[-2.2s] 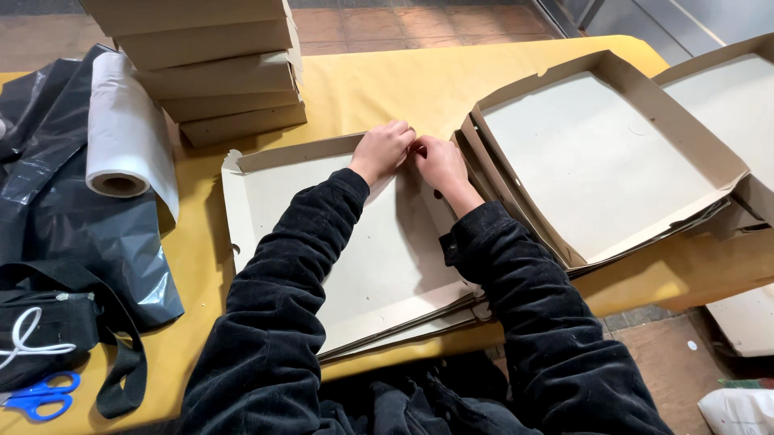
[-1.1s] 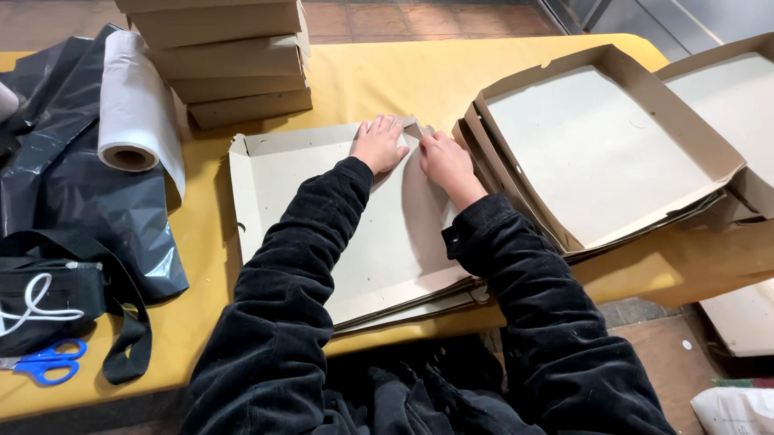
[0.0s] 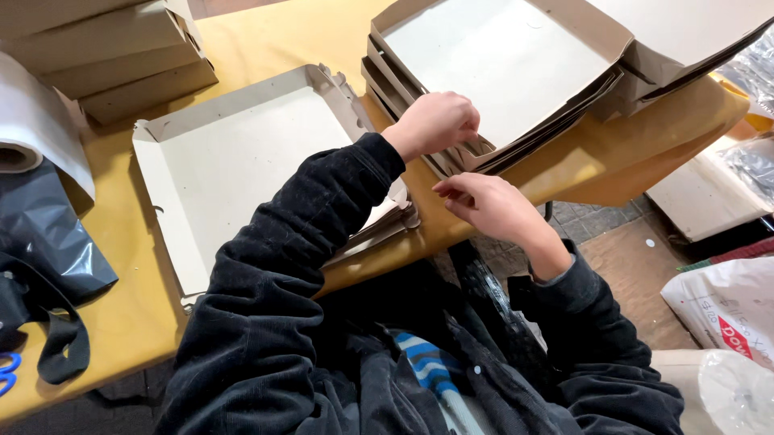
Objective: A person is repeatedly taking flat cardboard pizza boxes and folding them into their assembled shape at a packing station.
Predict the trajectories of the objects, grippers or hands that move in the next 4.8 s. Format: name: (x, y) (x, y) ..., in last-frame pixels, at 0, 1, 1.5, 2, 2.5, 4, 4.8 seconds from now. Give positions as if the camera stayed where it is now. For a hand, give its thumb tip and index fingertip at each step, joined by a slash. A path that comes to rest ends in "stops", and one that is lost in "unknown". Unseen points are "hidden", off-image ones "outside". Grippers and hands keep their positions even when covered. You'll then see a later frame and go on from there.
shallow cardboard pizza box tray: (498, 58) (466, 97) (336, 143) (283, 187) (288, 186) (294, 178) (305, 187)
left hand: (475, 135)/(467, 136) (405, 163)/(355, 121) (255, 292)/(201, 262) (242, 318)/(201, 307) (342, 286)/(332, 256) (366, 249)/(359, 228) (253, 310)/(242, 307)
right hand: (448, 205)/(436, 192) (486, 179)/(480, 163) (463, 177)/(450, 153) (421, 197)/(409, 150) (416, 183)/(405, 159) (432, 181)/(422, 162) (441, 166)/(438, 171)

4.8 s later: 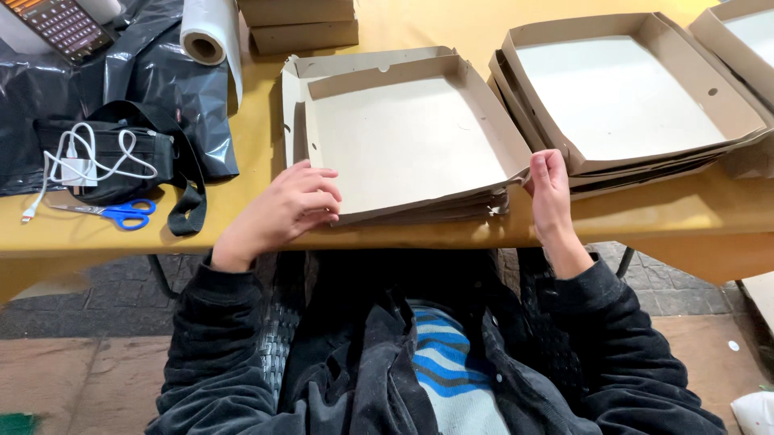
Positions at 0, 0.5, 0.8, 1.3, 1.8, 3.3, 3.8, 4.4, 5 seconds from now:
shallow cardboard pizza box tray: (409, 140) (387, 148) (378, 132) (376, 125) (377, 123) (390, 133) (380, 134) (379, 129) (389, 139)
left hand: (341, 220)/(332, 216) (404, 255)/(399, 244) (438, 234)/(426, 227) (430, 212)/(428, 209) (426, 207)/(425, 198) (320, 188)/(326, 191) (313, 210)/(309, 197) (295, 104)/(293, 104) (309, 64)/(309, 61)
right hand: (541, 157)/(535, 163) (496, 174)/(509, 139) (457, 203)/(470, 157) (442, 222)/(441, 187) (434, 226)/(444, 204) (499, 190)/(500, 167) (489, 182)/(492, 164) (396, 157)/(394, 143) (341, 132)/(339, 126)

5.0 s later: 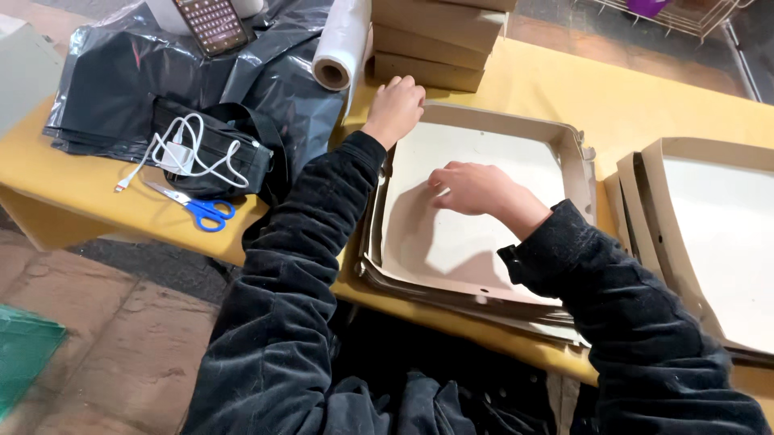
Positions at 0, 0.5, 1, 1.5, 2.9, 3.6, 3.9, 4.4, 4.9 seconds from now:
shallow cardboard pizza box tray: (474, 208) (470, 204) (470, 202) (468, 199) (483, 221) (483, 221) (483, 221) (483, 221) hidden
shallow cardboard pizza box tray: (732, 248) (732, 248) (732, 248) (732, 248) (732, 248) (773, 238) (763, 234) (567, 139) (467, 185)
left hand: (417, 107)/(418, 103) (421, 106)/(419, 105) (421, 114)/(414, 104) (408, 111)/(404, 101) (503, 266)/(503, 246) (552, 343)/(554, 320) (535, 319)/(535, 306) (547, 318)/(540, 315) (568, 300)/(572, 293)
right hand: (433, 199)/(431, 187) (419, 185)/(421, 170) (418, 194)/(419, 171) (420, 196)/(422, 172) (578, 286)/(577, 260) (682, 311)/(694, 309) (695, 310)/(706, 311) (645, 294)/(644, 295) (568, 298)/(571, 288)

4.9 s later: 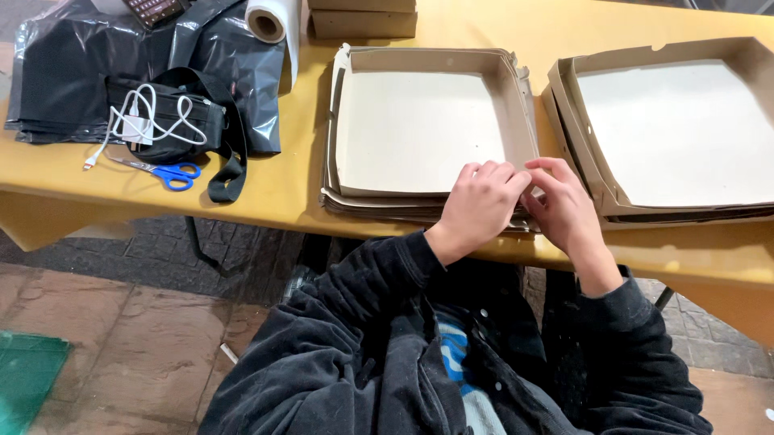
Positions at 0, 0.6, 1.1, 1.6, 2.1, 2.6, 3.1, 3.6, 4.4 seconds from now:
left hand: (518, 192)/(520, 184) (521, 186)/(520, 183) (488, 190)/(488, 175) (356, 161)/(358, 164) (342, 170)/(349, 180) (353, 169)/(355, 176) (345, 169)/(351, 175) (353, 166)/(359, 173) (362, 175)/(359, 171)
right hand: (522, 197)/(524, 187) (530, 187)/(533, 168) (545, 188)/(538, 170) (502, 185)/(493, 175) (366, 211)/(360, 204) (359, 218)/(352, 207) (373, 200)/(363, 189) (372, 199)/(364, 195) (367, 199)/(357, 190)

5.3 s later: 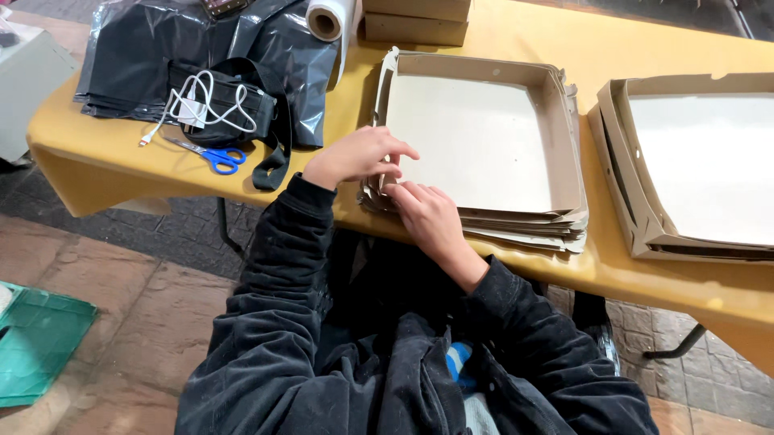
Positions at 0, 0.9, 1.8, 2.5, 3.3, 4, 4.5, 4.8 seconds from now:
shallow cardboard pizza box tray: (472, 138) (486, 154) (483, 158) (492, 165) (475, 131) (481, 126) stops
left hand: (399, 174)/(411, 162) (403, 186)/(405, 173) (424, 192)/(423, 184) (430, 224)/(423, 217) (523, 211)/(521, 208) (560, 198)/(551, 198) (494, 184)/(485, 183) (403, 152)/(403, 158)
right hand: (396, 197)/(389, 193) (489, 236)/(477, 237) (530, 251)/(500, 231) (600, 209)/(590, 212) (566, 188)/(569, 169) (577, 192)/(577, 174) (598, 196)/(589, 172) (529, 184)/(519, 168)

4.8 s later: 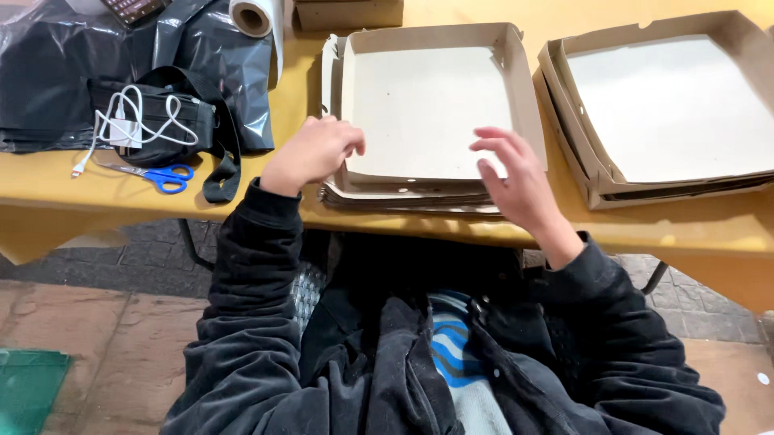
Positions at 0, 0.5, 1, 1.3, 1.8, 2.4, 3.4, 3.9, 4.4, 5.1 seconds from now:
shallow cardboard pizza box tray: (671, 106) (671, 106) (671, 106) (671, 106) (671, 106) (671, 106) (671, 106) (671, 106) (671, 106) (708, 99)
left hand: (357, 146)/(359, 152) (354, 159)/(347, 158) (358, 157)/(348, 165) (356, 157)/(347, 158) (353, 162)/(342, 161) (338, 175)/(331, 169) (347, 198)/(349, 166) unknown
right hand: (485, 160)/(473, 146) (363, 188)/(360, 172) (353, 182)/(356, 169) (354, 181)/(360, 174) (353, 197)/(360, 193) (346, 213)/(346, 202) (462, 175)/(464, 154) (476, 184)/(481, 160) (506, 181)/(508, 153) (626, 166)/(626, 168)

